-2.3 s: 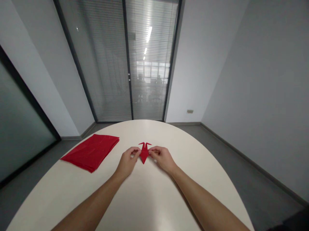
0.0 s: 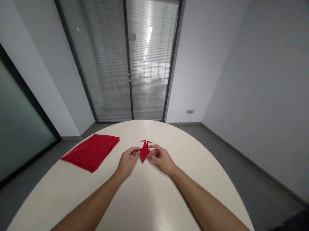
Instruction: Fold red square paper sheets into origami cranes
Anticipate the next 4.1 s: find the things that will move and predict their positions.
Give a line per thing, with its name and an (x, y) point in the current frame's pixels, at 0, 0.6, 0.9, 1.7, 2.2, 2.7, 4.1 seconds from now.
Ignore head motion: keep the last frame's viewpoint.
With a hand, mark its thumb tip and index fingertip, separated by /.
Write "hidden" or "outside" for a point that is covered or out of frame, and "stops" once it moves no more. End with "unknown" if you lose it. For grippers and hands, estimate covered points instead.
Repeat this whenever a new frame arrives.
red origami crane: (145, 151) (145, 150) (146, 152) (145, 150) (145, 150) (146, 149) (166, 133)
right hand: (148, 156)/(147, 148) (149, 153)/(148, 148) (149, 153)/(149, 148) (149, 153)/(150, 149) (149, 154)/(151, 150) (150, 153)/(152, 151) (159, 143)/(164, 137)

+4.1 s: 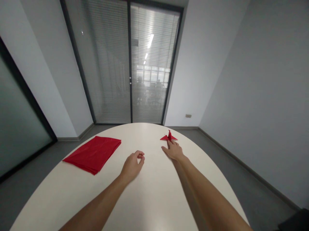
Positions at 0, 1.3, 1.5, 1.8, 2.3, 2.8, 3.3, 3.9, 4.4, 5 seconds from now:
red square paper sheet: (93, 153) (93, 153) (93, 153) (93, 153) (96, 151) (96, 150) (95, 149) (97, 149) (95, 149) (145, 163)
left hand: (143, 157)/(144, 155) (146, 157)/(147, 156) (145, 157)/(146, 153) (126, 147)/(121, 139) (117, 147)/(112, 150) (113, 150)/(111, 149) (115, 144)/(110, 144) (117, 147)/(113, 150) (111, 145)/(110, 147) (158, 164)/(156, 168)
right hand: (163, 147)/(167, 141) (168, 150)/(170, 148) (170, 153)/(170, 151) (168, 151)/(167, 150) stops

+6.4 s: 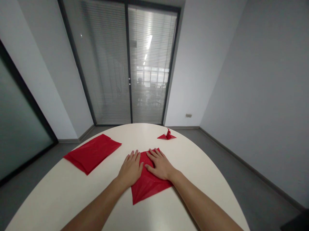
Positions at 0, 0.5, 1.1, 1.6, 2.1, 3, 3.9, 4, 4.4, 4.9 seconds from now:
red square paper sheet: (148, 172) (148, 169) (148, 169) (147, 168) (148, 167) (146, 161) (144, 158) (144, 157) (145, 155) (143, 154)
left hand: (142, 162)/(140, 153) (146, 166)/(144, 156) (146, 167)/(144, 156) (142, 164)/(141, 154) (141, 163)/(144, 154) (147, 177)/(146, 160) (139, 163)/(142, 161) (139, 165)/(142, 162) (138, 159)/(138, 162) (132, 153)/(131, 155)
right hand: (145, 165)/(147, 152) (147, 160)/(150, 150) (148, 160)/(148, 151) (146, 164)/(148, 153) (148, 162)/(150, 152) (150, 163)/(148, 157) (148, 170)/(147, 160) (149, 168)/(147, 160) (150, 166)/(148, 160) (154, 159)/(151, 155)

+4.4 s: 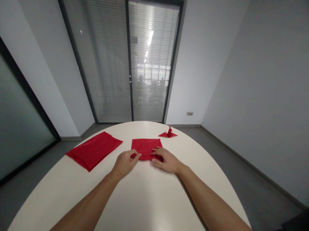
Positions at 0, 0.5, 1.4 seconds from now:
left hand: (140, 154)/(140, 157) (134, 147)/(133, 150) (142, 157)/(145, 146)
right hand: (152, 161)/(150, 155) (156, 154)/(153, 150) (158, 150)/(161, 137)

